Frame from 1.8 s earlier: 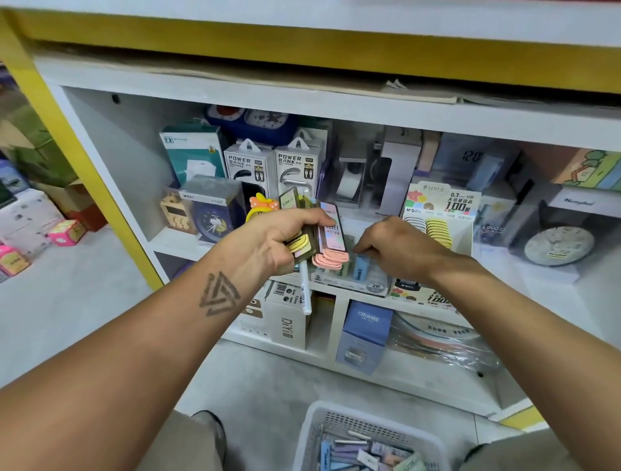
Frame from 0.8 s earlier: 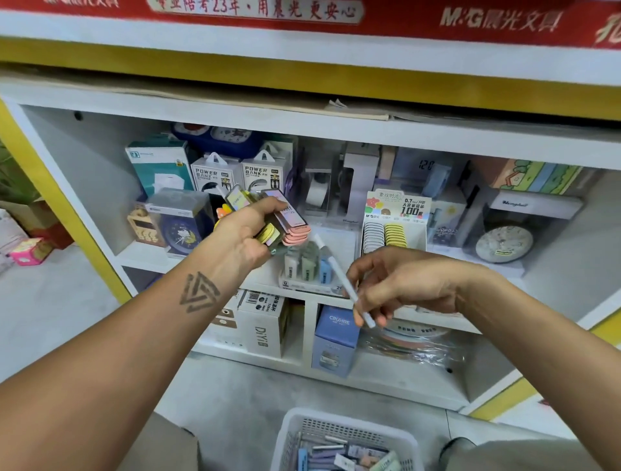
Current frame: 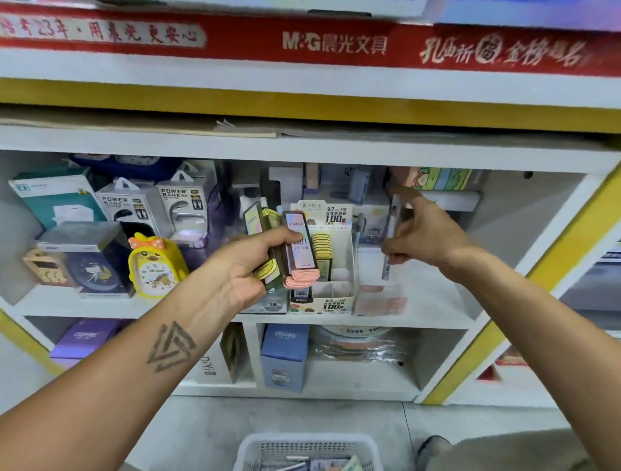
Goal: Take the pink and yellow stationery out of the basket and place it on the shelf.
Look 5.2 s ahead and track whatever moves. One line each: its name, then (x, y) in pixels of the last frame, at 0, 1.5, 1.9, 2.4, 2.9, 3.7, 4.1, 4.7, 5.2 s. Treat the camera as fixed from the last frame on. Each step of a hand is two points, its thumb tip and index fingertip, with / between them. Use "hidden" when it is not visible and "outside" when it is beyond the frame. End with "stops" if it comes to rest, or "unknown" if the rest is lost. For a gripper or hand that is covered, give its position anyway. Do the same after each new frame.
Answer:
bunch of lead refill cases and pens: (281, 246) (289, 243) (267, 245) (194, 239) (219, 243) (276, 243) stops
pink lead refill case: (300, 244) (308, 245) (296, 243) (278, 232) (312, 237) (340, 250) (339, 250) (338, 250) hidden
pink lead refill case: hidden hidden hidden (213, 239) (238, 243) (293, 248) (292, 244) (340, 215) (346, 238)
left hand: (305, 244)/(305, 237) (310, 242)/(309, 230) (295, 241)/(298, 234) (219, 238)/(219, 232) (243, 242)/(244, 238) (299, 247)/(302, 240) (302, 241)/(300, 236) (297, 245)/(297, 237) (299, 246)/(298, 239)
right hand: (389, 240)/(390, 197) (339, 210)/(339, 215) (288, 253)/(296, 236) (281, 227)/(284, 210) (320, 202)/(311, 200) (343, 227)/(345, 234) (285, 256)/(300, 240) (360, 217)/(346, 201) (345, 223)/(344, 215)

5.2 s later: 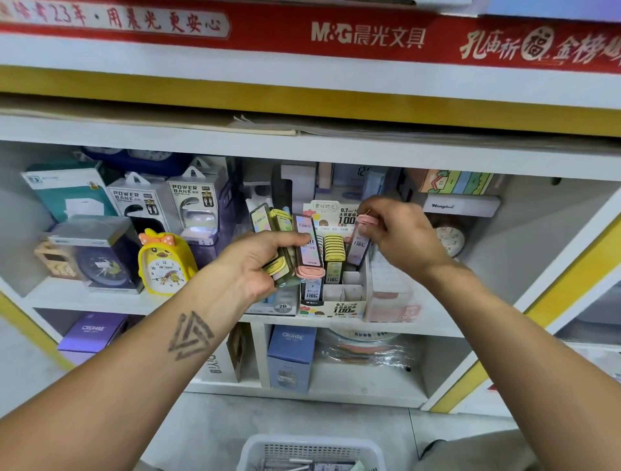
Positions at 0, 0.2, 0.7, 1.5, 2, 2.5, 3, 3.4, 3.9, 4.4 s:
pink lead refill case: (309, 244) (313, 245) (314, 243) (358, 246) hidden hidden hidden hidden hidden hidden
pink lead refill case: hidden hidden hidden (312, 245) (317, 244) (363, 240) (357, 250) (353, 256) hidden hidden
yellow lead refill case: hidden hidden hidden hidden hidden (292, 238) (304, 243) (307, 244) (314, 243) (327, 244)
yellow lead refill case: hidden hidden hidden hidden hidden (269, 239) (280, 243) (283, 242) (287, 244) (288, 242)
left hand: (313, 248)/(311, 240) (317, 248)/(314, 238) (324, 241)/(319, 233) (318, 250)/(316, 239) (324, 244)/(321, 236) (309, 245)/(309, 242) (318, 250)/(319, 247) (323, 250)/(322, 244) (330, 242)/(330, 236) (328, 236)/(329, 235)
right hand: (359, 225)/(359, 216) (354, 231)/(356, 233) (310, 255)/(323, 242) (360, 236)/(357, 225) (317, 251)/(325, 245) (377, 231)/(368, 212) (361, 234)/(360, 224) (358, 242)/(357, 243) (315, 261)/(316, 228) (334, 241)/(336, 212)

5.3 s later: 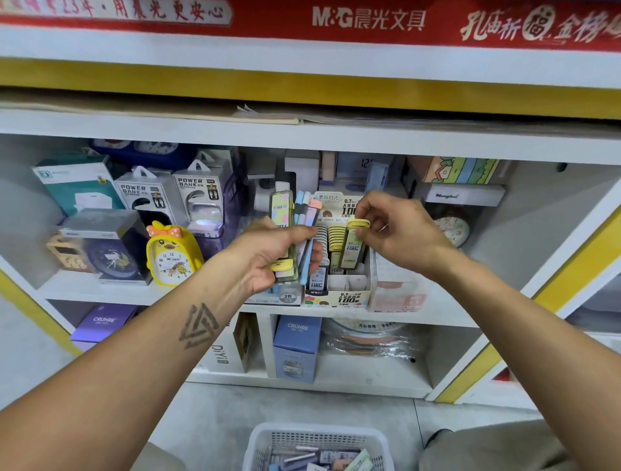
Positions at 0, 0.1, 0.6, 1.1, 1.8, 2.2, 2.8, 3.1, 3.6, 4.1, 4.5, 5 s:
bunch of lead refill cases and pens: (294, 235) (294, 236) (297, 241) (321, 258) (255, 229) (219, 237) (192, 249) (180, 250) (171, 246) (179, 246) (213, 233) (256, 231)
yellow lead refill case: (353, 244) (352, 244) (339, 267) stops
white eraser: (282, 188) (283, 187) (292, 190) (332, 207) (333, 223) (295, 237) (270, 225) (261, 213) (250, 226) (247, 230) hidden hidden
white pen: hidden hidden hidden hidden hidden (218, 287) (199, 306) (189, 308) (188, 306) (197, 301) (244, 282) (346, 242)
blue pen: (309, 248) (309, 248) (309, 260) (328, 281) (273, 244) (237, 250) (214, 258) (201, 259) (195, 256) (202, 254) (240, 242) (279, 242)
pink lead refill case: (311, 218) (312, 217) (317, 223) (347, 249) (270, 211) (231, 218) (203, 231) (189, 229) (180, 229) (186, 226) (214, 210) (263, 211)
yellow lead refill case: (281, 231) (282, 231) (285, 235) (306, 253) (241, 226) (207, 235) (181, 245) (168, 247) (161, 243) (169, 242) (205, 230) (249, 229)
left hand: (318, 234)/(315, 234) (318, 235)/(315, 234) (321, 242)/(321, 245) (344, 268)/(345, 265) (280, 223)/(282, 228) (244, 232)/(249, 238) (218, 241)/(222, 248) (204, 241)/(207, 247) (199, 237)/(202, 241) (206, 233)/(212, 240) (235, 219)/(237, 222) (280, 221)/(283, 224)
right hand: (357, 232)/(359, 222) (357, 231)/(359, 221) (358, 231)/(350, 238) (333, 209)/(330, 216) (339, 216)/(335, 215) (307, 235)/(301, 225) (285, 217)/(277, 210) (274, 199)/(267, 195) (259, 218)/(252, 217) (264, 226)/(245, 215) (231, 270)/(253, 260) (345, 267)/(338, 190)

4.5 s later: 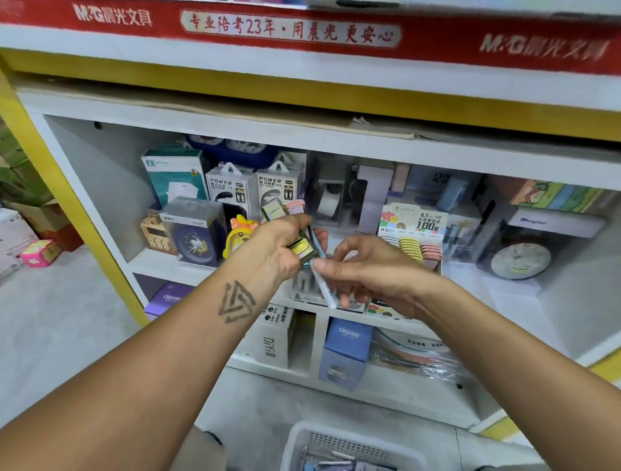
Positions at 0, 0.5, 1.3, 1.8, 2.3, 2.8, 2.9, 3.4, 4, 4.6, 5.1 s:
bunch of lead refill cases and pens: (294, 233) (335, 236) (378, 247) (398, 248) (401, 253) (398, 250) (392, 249) (371, 248) (404, 256) (407, 255) (415, 266)
white pen: (321, 284) (429, 258) (481, 241) (474, 250) hidden hidden hidden hidden hidden hidden hidden
blue pen: (317, 245) (355, 249) (394, 265) (415, 265) (419, 268) (422, 261) (423, 255) (432, 238) (463, 249) (453, 250) hidden
blue pen: hidden hidden hidden hidden hidden hidden hidden (378, 266) (411, 275) (413, 279) (410, 285)
pink lead refill case: (297, 212) (343, 217) (387, 231) (408, 231) (412, 238) (411, 238) (407, 238) (385, 236) (419, 243) (421, 246) (442, 256)
yellow lead refill case: (287, 229) (328, 233) (366, 245) (388, 244) (390, 248) (386, 245) (381, 245) (361, 243) (394, 251) (397, 252) (406, 259)
left hand: (314, 222)/(318, 225) (358, 228)/(361, 232) (402, 243)/(399, 247) (424, 244)/(421, 245) (429, 249)/(428, 253) (423, 251)/(429, 249) (421, 251)/(425, 246) (400, 250)/(406, 249) (430, 257)/(430, 253) (432, 261)/(436, 257) (442, 284)/(448, 273)
right hand: (317, 271)/(332, 264) (428, 283)/(425, 205) (518, 205)/(517, 207) (493, 229)/(492, 235) (495, 238)/(473, 213) (425, 236)/(417, 235) (419, 242)/(408, 234) (439, 227)/(439, 198) (474, 227)/(475, 217) (463, 235)/(457, 238) (428, 235)/(426, 236)

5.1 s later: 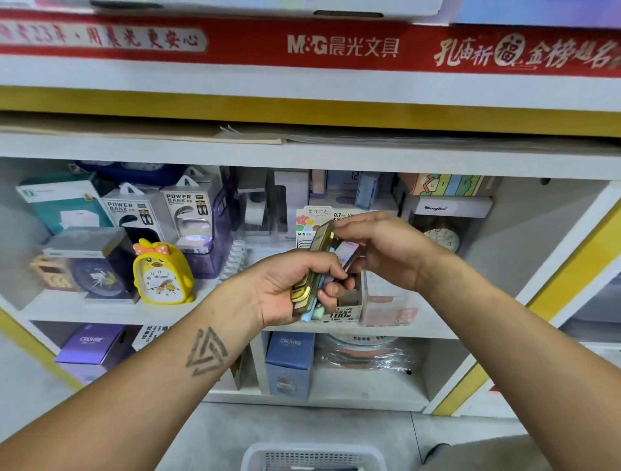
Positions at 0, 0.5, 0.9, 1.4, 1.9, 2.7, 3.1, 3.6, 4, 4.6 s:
bunch of lead refill cases and pens: (320, 270) (296, 267) (309, 262) (313, 262) (311, 262) (274, 264) (286, 270) (300, 256) (274, 255) (291, 259)
blue pen: (318, 289) (361, 242) (375, 247) (372, 246) (370, 246) hidden hidden hidden hidden hidden
pink lead refill case: (343, 256) (312, 263) (321, 256) (326, 259) (325, 258) (358, 239) (349, 270) stops
yellow lead refill case: (310, 264) (286, 260) (297, 258) (300, 259) (297, 258) (272, 258) (285, 264) (310, 252) (330, 225) (334, 272)
yellow lead refill case: hidden hidden hidden hidden hidden hidden hidden (297, 261) (274, 255) (295, 256)
left hand: (345, 284)/(353, 272) (321, 270)/(330, 268) (329, 272)/(337, 268) (330, 279)/(346, 271) (329, 279)/(344, 266) (310, 270)/(310, 268) (315, 252)/(311, 264) (313, 248)/(324, 244) (283, 238)/(289, 241) (292, 248)/(302, 246)
right hand: (334, 236)/(328, 238) (382, 193)/(378, 192) (379, 221)/(379, 215) (377, 222)/(378, 216) (372, 236)/(375, 232) (356, 219)/(352, 215) (348, 252)/(349, 253) (300, 270)/(305, 253) (344, 231)/(338, 213) (331, 258)/(329, 245)

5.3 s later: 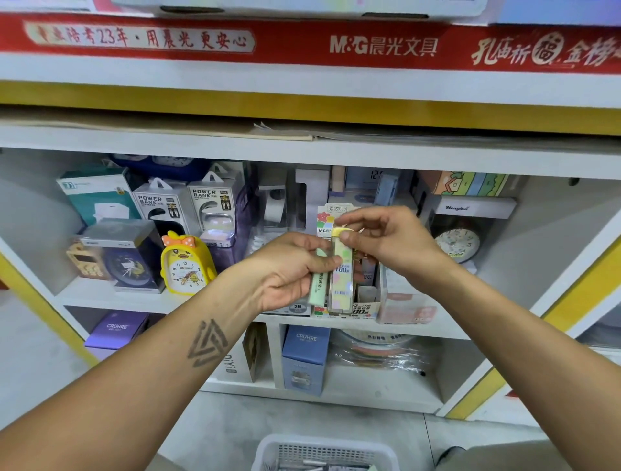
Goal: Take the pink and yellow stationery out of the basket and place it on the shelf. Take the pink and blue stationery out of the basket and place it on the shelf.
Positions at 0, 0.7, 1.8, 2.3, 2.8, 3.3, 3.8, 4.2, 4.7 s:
yellow lead refill case: (342, 270) (347, 255) hidden hidden hidden hidden hidden hidden hidden
green eraser: (319, 282) (306, 253) (270, 252) (268, 261) (271, 262) (266, 279) hidden hidden hidden
left hand: (336, 267)/(342, 255) (303, 233)/(317, 222) (222, 296)/(264, 261) (221, 300)/(264, 265) (223, 297)/(266, 269) (265, 394)/(281, 388) outside outside/(336, 461) outside
right hand: (342, 235)/(338, 225) (344, 243)/(340, 244) (272, 236)/(271, 235) (276, 251)/(268, 253) (286, 256)/(270, 248) (310, 387)/(295, 401) outside outside outside

